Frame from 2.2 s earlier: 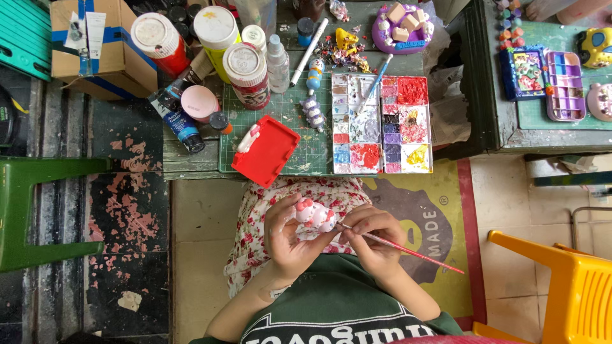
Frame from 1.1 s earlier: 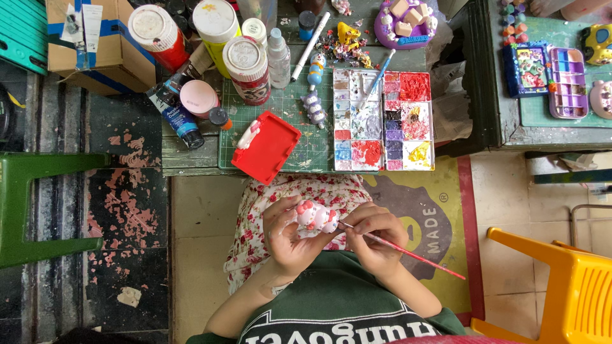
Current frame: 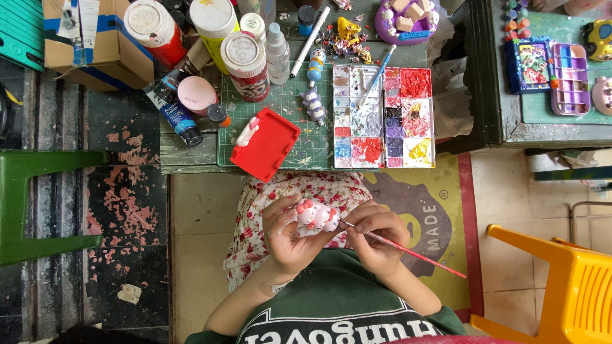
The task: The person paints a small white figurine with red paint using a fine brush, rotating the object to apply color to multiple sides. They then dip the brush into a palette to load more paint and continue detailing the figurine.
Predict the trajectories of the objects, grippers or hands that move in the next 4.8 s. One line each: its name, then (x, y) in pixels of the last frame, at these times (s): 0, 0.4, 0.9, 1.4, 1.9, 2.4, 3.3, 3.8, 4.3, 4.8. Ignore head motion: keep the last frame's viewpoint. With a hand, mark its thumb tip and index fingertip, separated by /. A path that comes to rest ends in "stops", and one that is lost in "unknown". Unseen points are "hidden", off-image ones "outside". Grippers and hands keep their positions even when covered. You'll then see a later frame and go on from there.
fine red-handled paintbrush: (403, 248) (402, 250) (404, 251) (404, 251) (404, 253) (402, 261) stops
right hand: (348, 227)/(362, 227) (347, 226)/(362, 226) (348, 229)/(363, 228) (348, 231)/(363, 230) (347, 232)/(362, 231) (347, 236)/(361, 237) stops

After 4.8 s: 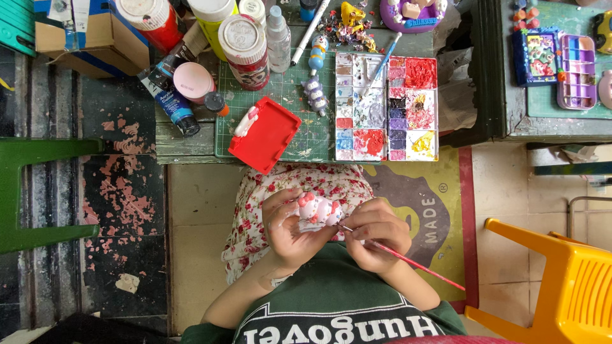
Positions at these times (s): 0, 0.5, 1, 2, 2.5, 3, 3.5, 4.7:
white and pink stacked cat figurine: (319, 209) (320, 210) (320, 210) (338, 214) (337, 226) stops
fine red-handled paintbrush: (402, 257) (402, 258) (404, 256) (431, 231) (422, 243) stops
left hand: (339, 222)/(295, 204) (337, 221)/(295, 205) (338, 221)/(290, 202) (337, 256)/(329, 181) (328, 267)/(335, 194) stops
right hand: (345, 230)/(358, 232) (343, 230)/(357, 232) (351, 229)/(366, 230) (380, 222)/(390, 213) (364, 236)/(383, 233) stops

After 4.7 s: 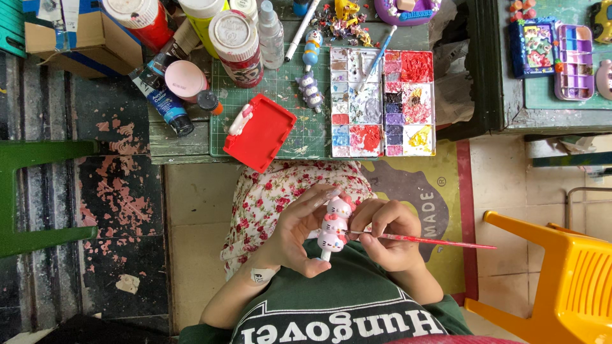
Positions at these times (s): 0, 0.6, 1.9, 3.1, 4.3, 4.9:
left hand: (328, 267)/(336, 192) (329, 267)/(336, 192) (332, 266)/(320, 198) (335, 266)/(327, 194) (334, 266)/(328, 194) (335, 261)/(324, 190)

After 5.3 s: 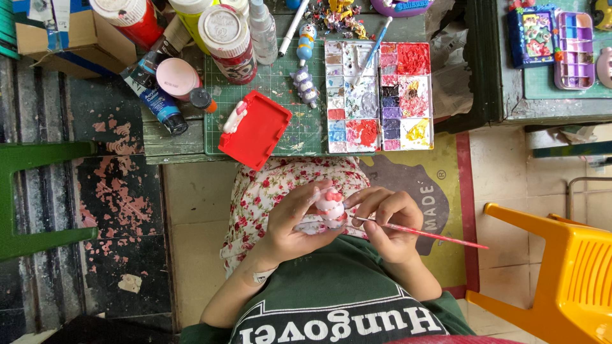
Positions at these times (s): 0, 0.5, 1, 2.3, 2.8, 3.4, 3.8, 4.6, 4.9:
white and pink stacked cat figurine: (331, 207) (325, 207) (322, 211) (321, 213) (322, 213) (321, 214) (321, 215) (306, 192) (303, 196)
fine red-handled paintbrush: (421, 233) (412, 225) (412, 230) (409, 231) (409, 230) (409, 230) (409, 230) (413, 239) (384, 248)
left hand: (341, 228)/(319, 187) (340, 228)/(311, 191) (342, 229)/(303, 202) (343, 228)/(305, 206) (342, 228)/(304, 204) (340, 227)/(304, 206) (340, 227)/(303, 207) (330, 203)/(286, 183) (330, 201)/(276, 195)
right hand: (366, 221)/(382, 219) (360, 215)/(374, 214) (354, 225)/(369, 220) (350, 224)/(366, 221) (351, 224)/(366, 220) (352, 222)/(367, 220) (351, 222)/(366, 220) (367, 207)/(383, 208) (333, 222)/(348, 222)

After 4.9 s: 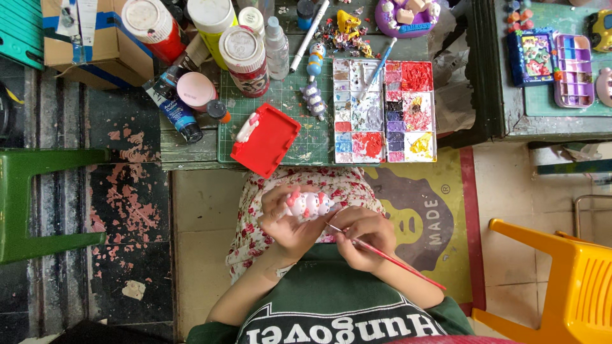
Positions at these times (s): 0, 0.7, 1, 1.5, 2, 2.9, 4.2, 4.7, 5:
white and pink stacked cat figurine: (309, 204) (313, 214) (313, 214) (314, 215) (314, 215) (313, 215) (334, 215) stops
fine red-handled paintbrush: (388, 257) (391, 251) (391, 251) (391, 251) (391, 253) (392, 252) (431, 210) (432, 203) (432, 210)
left hand: (335, 210)/(283, 202) (337, 219)/(293, 218) (338, 221)/(292, 220) (336, 219)/(293, 220) (336, 220)/(295, 220) (335, 219)/(293, 220) (327, 255)/(333, 183) (331, 257)/(338, 185) (329, 258)/(338, 188)
right hand: (338, 231)/(353, 231) (340, 230)/(355, 227) (340, 230)/(355, 227) (340, 229)/(354, 226) (340, 231)/(355, 228) (341, 231)/(356, 228) (367, 210)/(376, 201) (369, 209)/(382, 203) (368, 212)/(382, 204)

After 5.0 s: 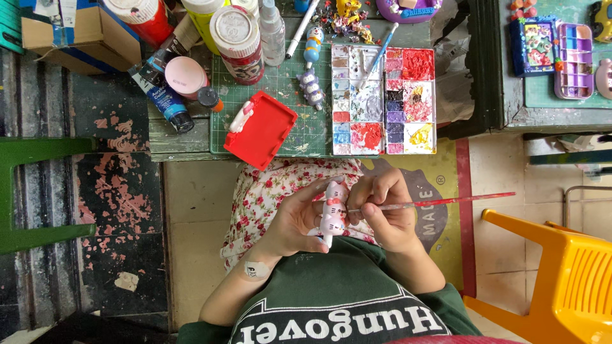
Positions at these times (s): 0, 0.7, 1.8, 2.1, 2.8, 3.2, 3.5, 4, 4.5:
fine red-handled paintbrush: (430, 203) (430, 209) (430, 210) (430, 210) (429, 211) (427, 196) (435, 205) (441, 223) (440, 224)
right hand: (366, 205)/(380, 197) (361, 208)/(377, 204) (363, 209)/(375, 206) (364, 207)/(377, 204) (362, 209)/(375, 206) (384, 196)/(391, 192) (382, 199)/(390, 193) (367, 209)/(384, 207) (367, 209)/(382, 207)

